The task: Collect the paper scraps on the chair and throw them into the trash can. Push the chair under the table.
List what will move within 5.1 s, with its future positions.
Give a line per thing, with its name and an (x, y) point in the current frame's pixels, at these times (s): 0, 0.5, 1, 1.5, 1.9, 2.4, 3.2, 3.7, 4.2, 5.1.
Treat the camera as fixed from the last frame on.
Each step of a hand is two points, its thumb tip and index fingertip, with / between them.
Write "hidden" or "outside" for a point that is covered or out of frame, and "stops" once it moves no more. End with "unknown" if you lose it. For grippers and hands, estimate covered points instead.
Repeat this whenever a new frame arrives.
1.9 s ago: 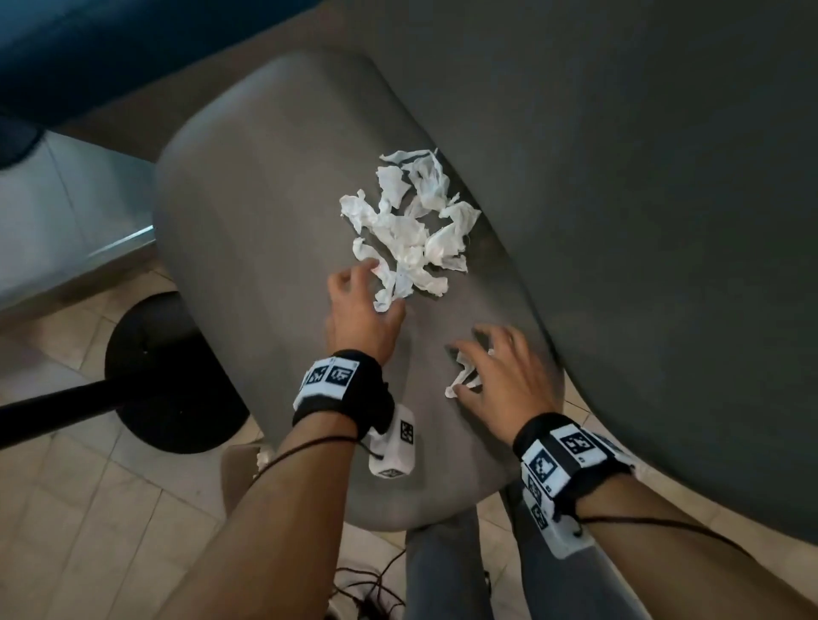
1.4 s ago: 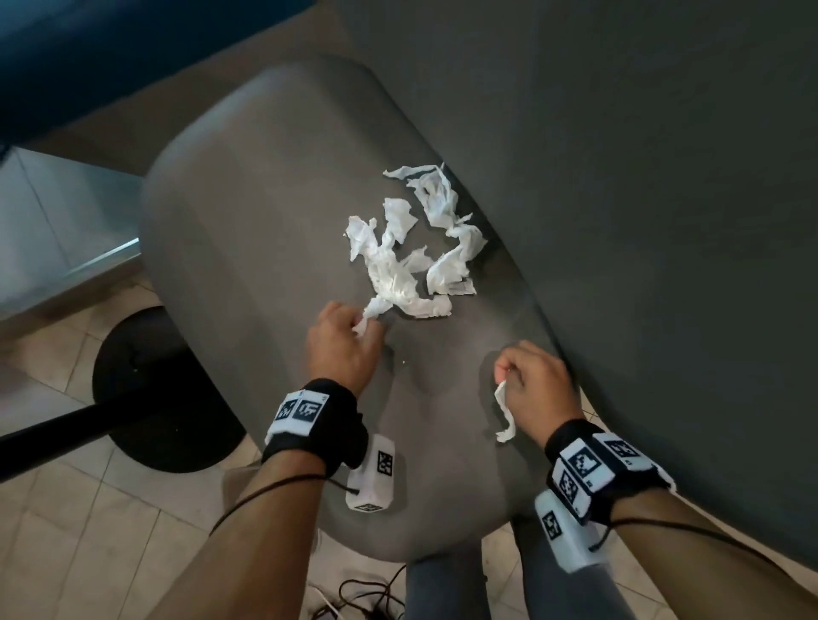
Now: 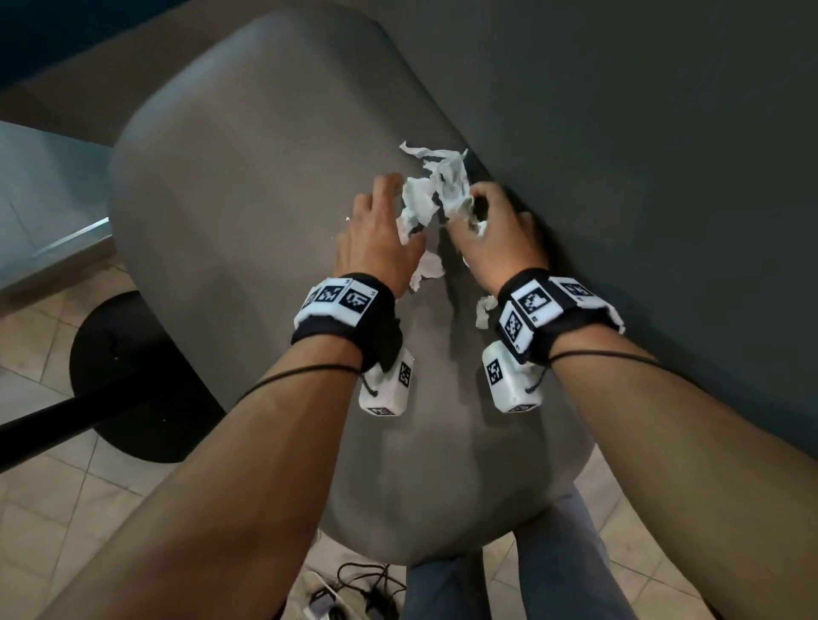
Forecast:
large bunch of white paper scraps: (417, 215) (380, 299) (376, 382) (400, 435) (369, 527) outside (249, 566) hidden hidden hidden
small bunch of twisted white paper scraps: (483, 275) (491, 310) (497, 337) (496, 361) (507, 350) (335, 495) (255, 514) hidden hidden hidden
left hand: (423, 230)/(404, 188) (345, 305)/(356, 306) (360, 360)/(357, 384) (371, 429)/(388, 396) (383, 517)/(373, 517) (307, 611)/outside (264, 580)/(230, 571) outside unknown
right hand: (458, 211)/(468, 193) (501, 266)/(527, 303) (523, 328)/(518, 316) (487, 400)/(473, 367) (497, 400)/(488, 405) (262, 596)/(279, 599) (210, 587)/(230, 533) outside/(312, 601) unknown

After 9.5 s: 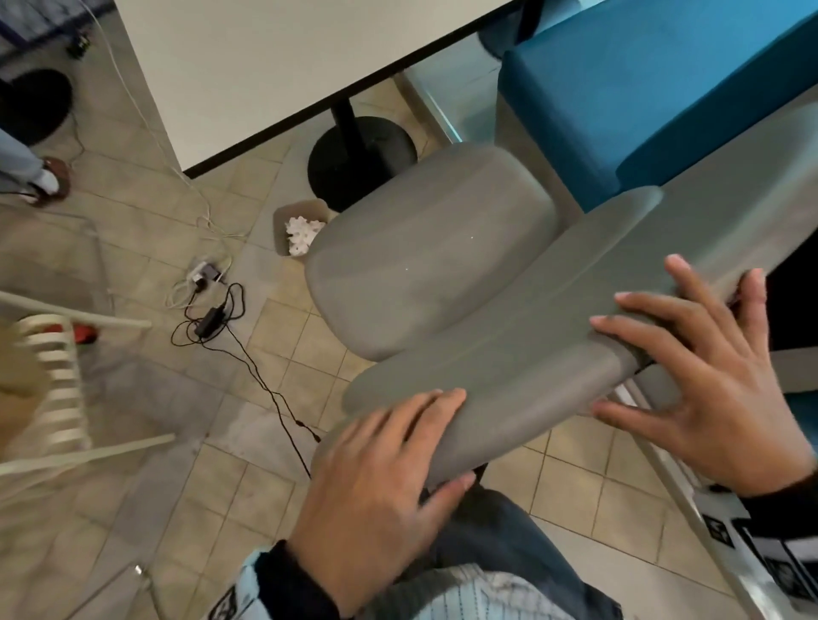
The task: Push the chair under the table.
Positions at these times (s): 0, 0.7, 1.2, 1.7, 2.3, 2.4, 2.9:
gray padded chair: (524, 313) (486, 272) (472, 230) (436, 191) (403, 132) (398, 119) (397, 115)
left hand: (486, 490)/(462, 398) (377, 396)/(348, 347) (358, 325)/(330, 284) (332, 234)/(306, 206) (298, 122)/(276, 106) (293, 104)/(273, 88) (283, 89)/(266, 80)
right hand: (589, 401)/(600, 327) (464, 346)/(495, 285) (442, 279)/(472, 222) (409, 193)/(437, 142) (369, 89)/(398, 49) (362, 67)/(390, 32) (355, 53)/(385, 20)

